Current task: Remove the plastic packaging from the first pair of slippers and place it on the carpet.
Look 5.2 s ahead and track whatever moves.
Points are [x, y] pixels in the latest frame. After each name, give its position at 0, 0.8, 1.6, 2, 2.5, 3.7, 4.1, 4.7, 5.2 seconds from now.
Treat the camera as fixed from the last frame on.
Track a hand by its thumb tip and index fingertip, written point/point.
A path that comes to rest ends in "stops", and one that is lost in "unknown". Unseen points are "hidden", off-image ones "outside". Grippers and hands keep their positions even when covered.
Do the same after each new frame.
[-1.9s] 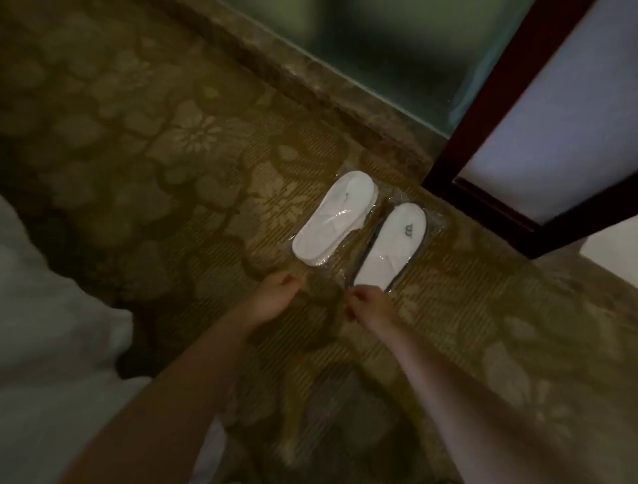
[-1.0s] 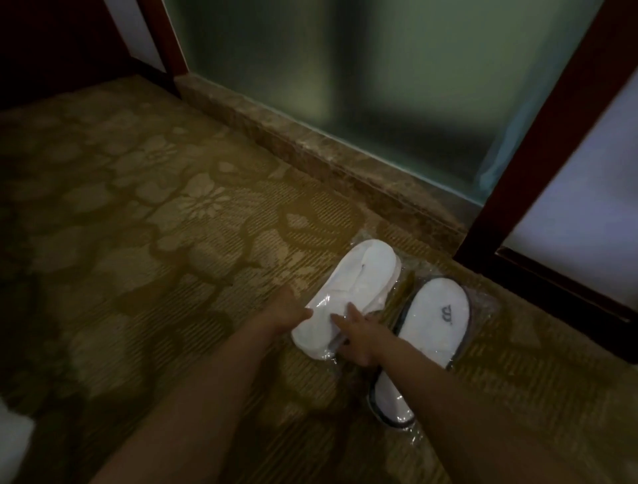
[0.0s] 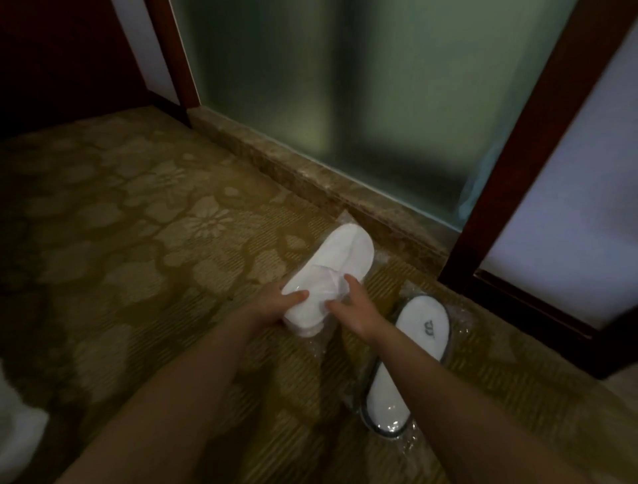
white slipper with folded strap: [328, 276] [331, 250] [277, 299] [279, 306] [283, 310] [293, 309] [298, 308] [298, 314] [325, 299]
clear plastic wrapper of white slippers: [328, 281] [332, 251] [283, 302] [282, 312] [289, 311] [299, 313] [300, 317] [301, 323] [318, 316]
left hand: [310, 289]/[302, 289] [318, 219]/[315, 222] [288, 231]/[287, 235] [301, 242]/[298, 245] [308, 263]/[296, 259] [317, 262]/[300, 255] [318, 264]/[303, 262] [320, 272]/[309, 270] [307, 280]/[285, 293]
right hand: [324, 299]/[337, 274] [346, 260]/[361, 232] [345, 241]/[352, 186] [354, 240]/[353, 236] [392, 230]/[384, 236] [358, 249]/[354, 253] [378, 247]/[365, 249] [350, 278]/[352, 282] [409, 236]/[399, 242]

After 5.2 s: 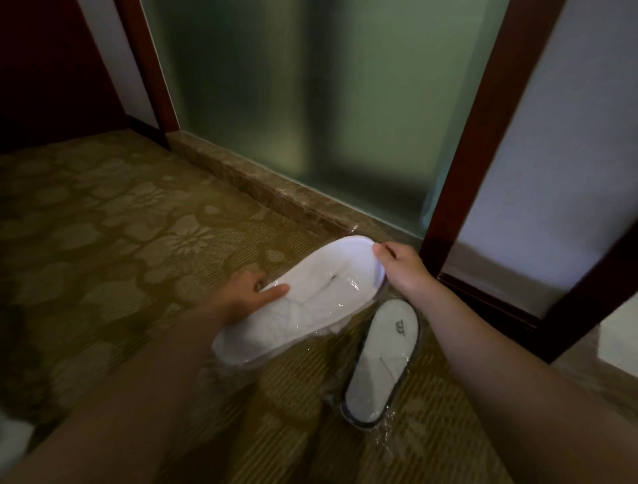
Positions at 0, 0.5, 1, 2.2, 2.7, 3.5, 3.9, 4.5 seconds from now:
white slipper with folded strap: [304, 300] [340, 275] [359, 257] [413, 267] [404, 263] [377, 272] [346, 285] [300, 328]
white slipper with flower logo: hidden hidden [346, 280] [395, 283] [387, 278] [363, 290] [342, 310] [285, 330]
clear plastic wrapper of white slippers: [297, 307] [315, 285] [316, 256] [272, 258] [284, 282] [299, 320] stops
left hand: [287, 284]/[267, 298] [281, 283]/[249, 261] [255, 252]/[214, 267] [206, 273]/[209, 271] [250, 305]/[230, 302] [301, 335]/[305, 345] [299, 297]/[293, 301] [307, 302]/[301, 300]
right hand: [374, 242]/[367, 248] [414, 241]/[409, 254] [441, 258]/[438, 276] [486, 291]/[482, 310] [444, 293]/[444, 300] [418, 302]/[421, 303] [398, 281]/[403, 284] [339, 252]/[337, 259]

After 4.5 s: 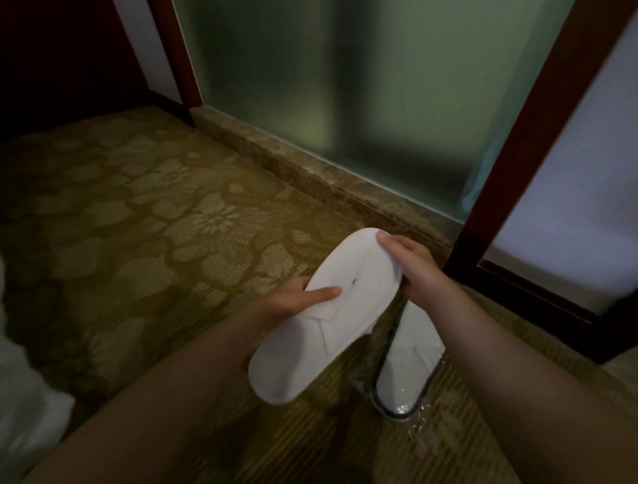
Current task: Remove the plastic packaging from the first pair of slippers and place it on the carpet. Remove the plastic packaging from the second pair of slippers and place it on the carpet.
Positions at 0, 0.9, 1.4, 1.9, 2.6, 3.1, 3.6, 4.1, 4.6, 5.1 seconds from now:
white slipper with folded strap: [329, 313] [251, 347] [210, 397] [192, 472] [180, 468] [202, 435] stops
white slipper with flower logo: [315, 314] [204, 348] [169, 373] [163, 389] [167, 392] [166, 391] [170, 388] [175, 385] stops
dark-trimmed slipper: [411, 354] [411, 354] [411, 354] [411, 354] [411, 354] [411, 354] [411, 354] [411, 354] [416, 352] [422, 332]
clear plastic wrapper of dark-trimmed slippers: [409, 359] [409, 359] [409, 359] [409, 359] [409, 359] [409, 359] [409, 359] [409, 359] [418, 354] [423, 332]
left hand: [340, 288]/[332, 286] [235, 277]/[240, 287] [174, 315]/[178, 326] [168, 342]/[167, 347] [178, 383]/[163, 350] [201, 357]/[195, 337] [315, 314]/[306, 314] [406, 318]/[385, 313] [425, 347]/[398, 339] [408, 321]/[387, 314]
right hand: [376, 235]/[373, 243] [292, 286]/[302, 287] [265, 342]/[269, 333] [250, 421]/[258, 409] [248, 414]/[258, 414] [253, 371]/[261, 371] [360, 314]/[363, 322] [446, 337]/[450, 332] [443, 343]/[441, 345] [434, 327]/[434, 318]

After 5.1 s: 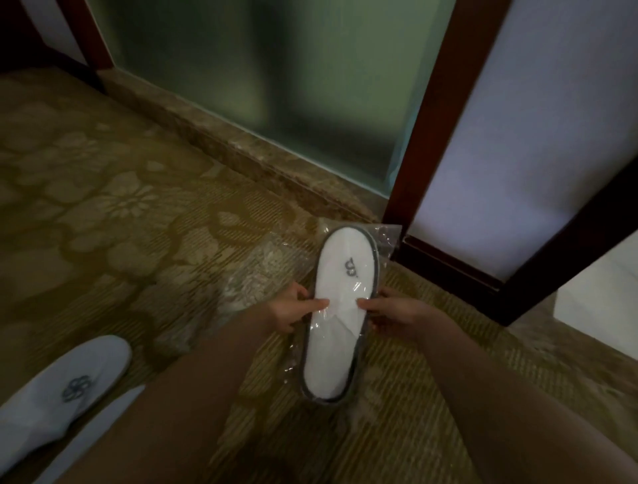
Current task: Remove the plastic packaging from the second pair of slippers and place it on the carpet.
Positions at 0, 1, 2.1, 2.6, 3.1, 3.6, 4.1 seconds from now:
dark-trimmed slipper: [339, 312] [174, 307] [190, 323] [197, 323] [187, 325] [196, 325] [195, 323]
clear plastic wrapper of dark-trimmed slippers: [340, 312] [185, 306] [194, 322] [209, 315] [201, 319] [200, 326] [199, 324]
left hand: [327, 301]/[310, 295] [181, 208]/[190, 236] [232, 250]/[233, 260] [239, 251]/[240, 254] [230, 251]/[229, 255] [242, 270]/[238, 265] [239, 272]/[234, 265]
right hand: [354, 306]/[355, 296] [261, 211]/[270, 190] [301, 200]/[292, 210] [348, 221]/[335, 226] [339, 213]/[338, 209] [269, 236]/[266, 246] [293, 229]/[285, 241]

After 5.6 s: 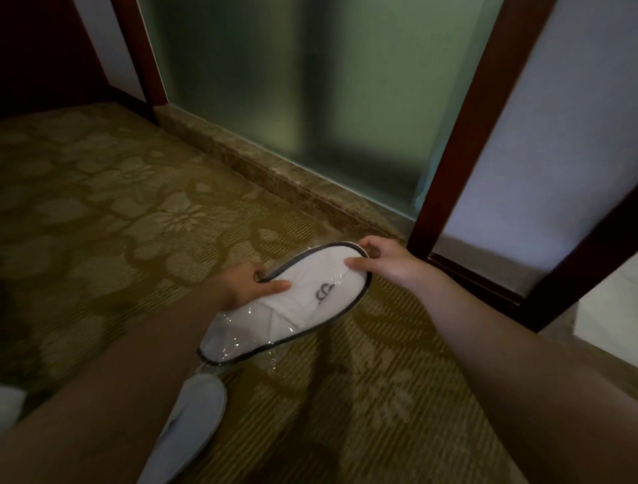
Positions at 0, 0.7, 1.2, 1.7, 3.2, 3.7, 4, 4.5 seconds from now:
dark-trimmed slipper: [287, 302] [365, 268] [384, 273] [441, 256] [411, 276] [362, 323] [329, 317] [318, 296]
clear plastic wrapper of dark-trimmed slippers: [279, 309] [307, 303] [304, 312] [305, 299] [363, 372] stops
left hand: [292, 283]/[267, 288] [285, 278]/[248, 255] [290, 296]/[275, 297] [275, 283]/[256, 286] [342, 311]/[332, 319] [357, 291]/[348, 283] [336, 270]/[335, 277] [297, 239]/[299, 259]
right hand: [342, 257]/[347, 254] [434, 244]/[432, 248] [458, 245]/[457, 256] [522, 263]/[521, 277] [489, 274]/[485, 283] [409, 247]/[408, 261] [375, 229]/[380, 238] [330, 256]/[331, 259]

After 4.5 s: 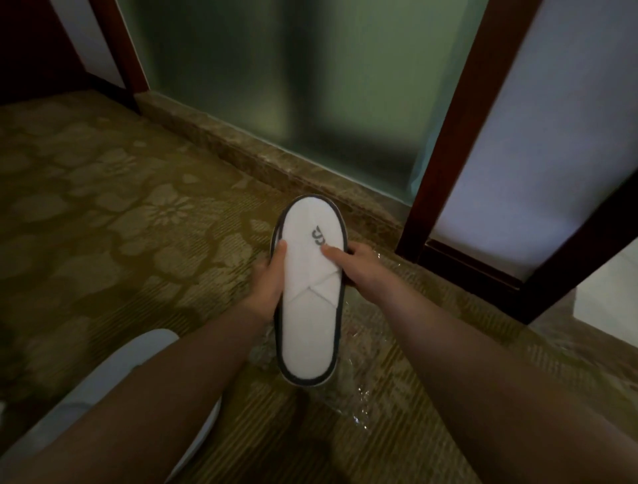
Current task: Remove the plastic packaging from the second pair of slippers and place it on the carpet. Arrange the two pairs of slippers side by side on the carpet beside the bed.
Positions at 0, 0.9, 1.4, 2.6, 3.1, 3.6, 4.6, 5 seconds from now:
dark-trimmed slipper: [311, 289] [332, 431] [327, 414] hidden hidden hidden hidden hidden
dark-trimmed slipper: hidden [241, 458] outside hidden hidden hidden hidden hidden
left hand: [286, 230]/[290, 251] [206, 386]/[212, 418] [5, 384]/[38, 437] unknown
right hand: [322, 247]/[324, 250] [330, 359]/[339, 355] [315, 280]/[345, 277] unknown

